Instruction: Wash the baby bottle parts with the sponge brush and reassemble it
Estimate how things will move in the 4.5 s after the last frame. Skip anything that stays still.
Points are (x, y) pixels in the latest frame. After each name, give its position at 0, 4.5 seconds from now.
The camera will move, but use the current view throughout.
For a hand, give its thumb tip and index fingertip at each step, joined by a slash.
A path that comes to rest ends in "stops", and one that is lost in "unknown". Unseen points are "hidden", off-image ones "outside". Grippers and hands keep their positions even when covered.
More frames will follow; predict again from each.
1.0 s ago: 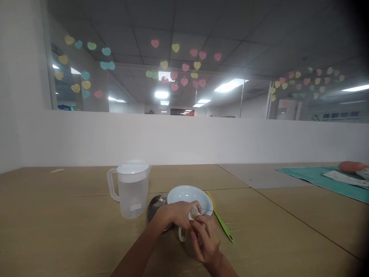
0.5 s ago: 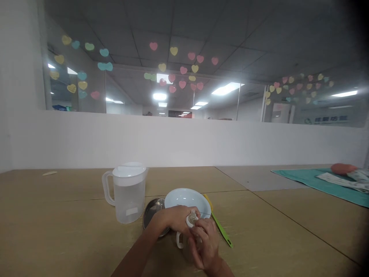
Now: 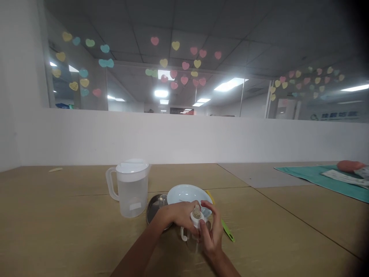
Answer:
left hand: (196, 236)/(200, 215) (194, 216)/(196, 204)

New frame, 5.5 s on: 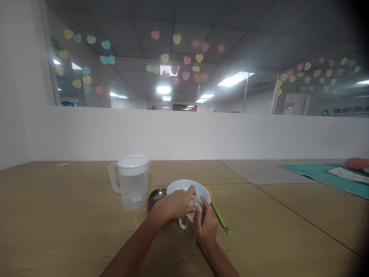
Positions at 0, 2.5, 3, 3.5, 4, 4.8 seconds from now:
clear dome bottle cap: (196, 202) (198, 189) (186, 200) hidden hidden hidden
white screw collar ring: (194, 212) (196, 218) (196, 213) (196, 216) (193, 219) (193, 204)
clear silicone nipple: hidden hidden (197, 205) (196, 207) (193, 208) (191, 194)
left hand: (196, 209)/(195, 200) (196, 198)/(209, 176) (187, 202)/(185, 202) (196, 214)/(202, 206) (198, 212)/(197, 204) (191, 187)/(188, 193)
right hand: (198, 209)/(201, 196) (207, 206)/(199, 209) stops

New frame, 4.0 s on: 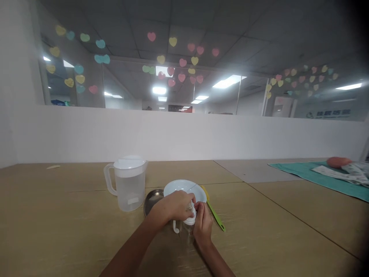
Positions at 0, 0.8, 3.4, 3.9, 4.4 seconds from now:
white screw collar ring: (190, 218) (189, 204) (173, 176) (189, 187) (205, 205)
clear silicone nipple: (190, 208) (188, 194) (173, 169) (187, 180) hidden
left hand: (195, 212)/(194, 203) (188, 187)/(184, 193) (173, 159)/(172, 161) (186, 172)/(189, 171) (209, 197)/(216, 197)

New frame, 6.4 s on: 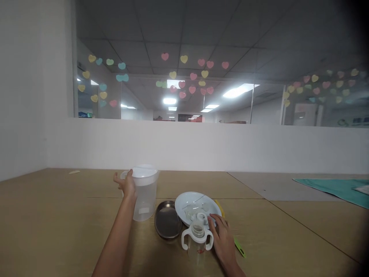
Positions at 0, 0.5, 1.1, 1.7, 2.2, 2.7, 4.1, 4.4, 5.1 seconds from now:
translucent plastic pitcher: (144, 194) (145, 192) (154, 191) (160, 193) (147, 190) (146, 194) (142, 196) stops
yellow sponge brush with green handle: (238, 245) (238, 245) (238, 245) (238, 245) (238, 245) (238, 245) (238, 245) (238, 245) (233, 207)
left hand: (131, 169)/(117, 171) (134, 166)/(131, 162) (175, 175)/(170, 166) (181, 173)/(177, 163) (135, 166)/(125, 162) (136, 168)/(126, 167) (200, 188)/(198, 198) unknown
right hand: (209, 217)/(207, 215) (209, 217)/(207, 217) (214, 218)/(211, 215) (209, 227)/(207, 237) (209, 225)/(209, 236) (209, 224)/(209, 234) unknown

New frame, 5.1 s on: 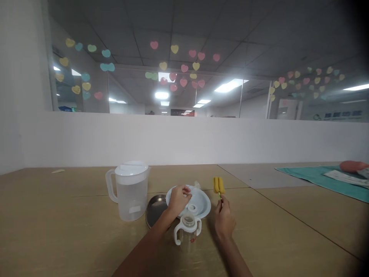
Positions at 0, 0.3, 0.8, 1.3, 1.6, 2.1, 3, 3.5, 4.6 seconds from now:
yellow sponge brush with green handle: (220, 198) (205, 195) (206, 197) (209, 200) (209, 196) (207, 200) (201, 196) (203, 197) (206, 193)
clear dome bottle cap: (182, 203) (182, 203) (182, 203) (182, 203) (182, 203) (185, 204) (185, 189) (186, 190) (156, 203)
thin straw with white weight: (192, 190) (185, 184) (174, 172) hidden hidden hidden (161, 221) stops
left hand: (190, 195)/(190, 192) (190, 185)/(191, 182) (176, 175)/(178, 175) (166, 193)/(165, 189) (178, 195)/(179, 192) (191, 204)/(191, 200) (179, 190)/(190, 184) (190, 184)/(190, 181) (179, 199)/(183, 194)
right hand: (220, 201)/(220, 196) (207, 203)/(204, 193) (210, 203)/(205, 194) (215, 208)/(208, 198) (214, 205)/(209, 195) (215, 206)/(207, 200) (211, 205)/(201, 194) (213, 206)/(204, 196) (213, 202)/(209, 194)

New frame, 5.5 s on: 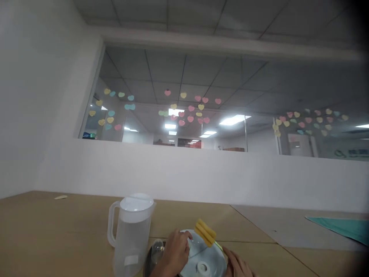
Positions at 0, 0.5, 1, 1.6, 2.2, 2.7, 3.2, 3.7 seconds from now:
yellow sponge brush with green handle: (218, 246) hidden hidden (216, 248) (220, 250) (221, 254) stops
white screw collar ring: (203, 269) (203, 269) (203, 269) (203, 269) (199, 268) (195, 264) (169, 232) (157, 266)
clear silicone nipple: (190, 241) (187, 223) (180, 217) (159, 264) hidden hidden (157, 268) hidden
left hand: (184, 246)/(191, 239) (184, 228)/(189, 214) (176, 216)/(182, 208) (158, 263)/(162, 267) (202, 275)/(207, 267) (198, 268)/(200, 259) (171, 229)/(176, 220) (161, 257)/(168, 245)

